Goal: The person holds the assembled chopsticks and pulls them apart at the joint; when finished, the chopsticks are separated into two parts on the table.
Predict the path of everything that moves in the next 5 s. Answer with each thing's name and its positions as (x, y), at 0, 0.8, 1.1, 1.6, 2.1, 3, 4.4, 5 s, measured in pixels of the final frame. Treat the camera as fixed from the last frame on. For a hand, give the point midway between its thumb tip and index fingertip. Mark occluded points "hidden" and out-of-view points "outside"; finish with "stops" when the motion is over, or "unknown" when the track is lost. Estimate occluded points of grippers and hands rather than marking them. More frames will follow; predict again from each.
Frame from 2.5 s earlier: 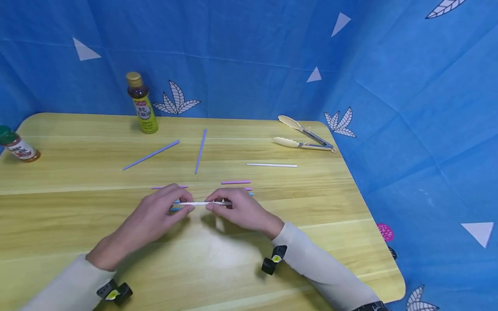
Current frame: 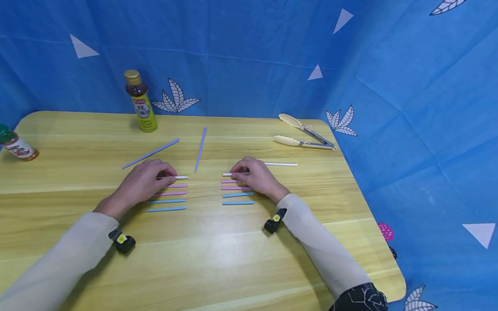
white chopstick tip half: (257, 164) (257, 164) (257, 164) (257, 164) (257, 164) (251, 162) (186, 181) (172, 177)
white chopstick handle half: (285, 164) (285, 164) (285, 164) (285, 164) (285, 164) (277, 164) (217, 179) (235, 168)
left hand: (180, 178) (179, 178) (179, 178) (179, 178) (179, 178) (179, 178) (198, 181) (184, 177)
right hand: (233, 174) (231, 175) (230, 174) (245, 164) (279, 159) (277, 164) (215, 181) (232, 170)

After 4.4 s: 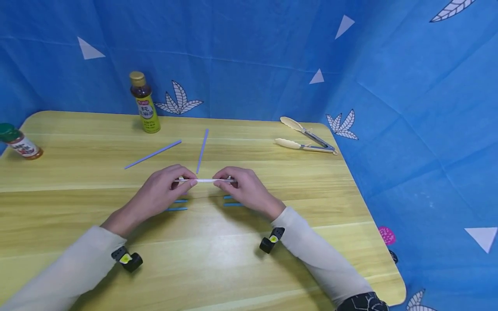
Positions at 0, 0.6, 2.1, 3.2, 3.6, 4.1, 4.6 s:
white chopstick tip half: (189, 181) (175, 177) (173, 172) stops
white chopstick handle half: (219, 181) (237, 169) stops
left hand: (199, 182) (186, 178) (180, 171) (181, 172) (178, 168) (151, 159) (147, 160)
right hand: (217, 182) (233, 172) stops

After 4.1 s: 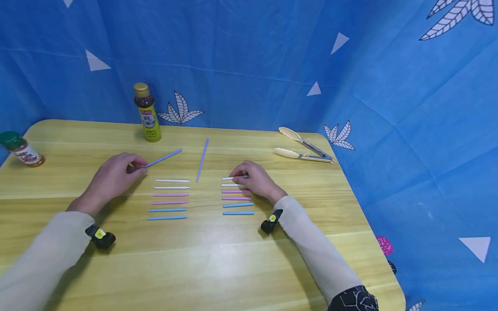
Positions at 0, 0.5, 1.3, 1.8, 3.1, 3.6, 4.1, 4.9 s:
purple chopstick tip half: (142, 168) (142, 168) (170, 177) (180, 189) (168, 213) (169, 225) stops
purple chopstick handle half: (170, 155) (169, 156) (200, 170) (209, 187) (239, 213) (242, 224) (240, 224) (238, 224)
left hand: (152, 167) (147, 168) (169, 176) (186, 188) (181, 214) (179, 223) (178, 225) (179, 219)
right hand: (234, 177) (233, 177) (226, 165) (218, 187) (240, 214) (241, 225) (238, 224) (237, 223)

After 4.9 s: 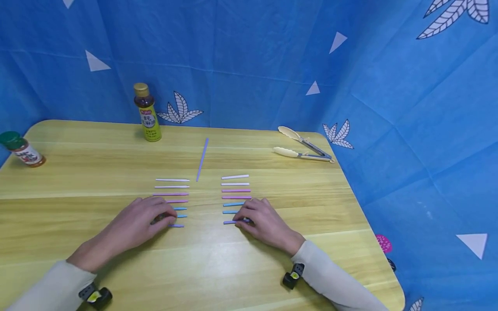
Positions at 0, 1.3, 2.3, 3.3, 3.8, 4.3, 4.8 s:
purple chopstick tip half: (200, 170) (197, 167) (205, 196) (196, 219) (164, 220) (162, 230) (166, 234)
purple chopstick handle half: (205, 149) (213, 151) (233, 197) (227, 220) (241, 225) (238, 234) (237, 234)
left hand: (179, 217) (203, 165) (211, 196) (204, 220) (177, 220) (173, 230) (176, 233)
right hand: (237, 222) (237, 222) (244, 191) (229, 221) (243, 225) (239, 234) (238, 234)

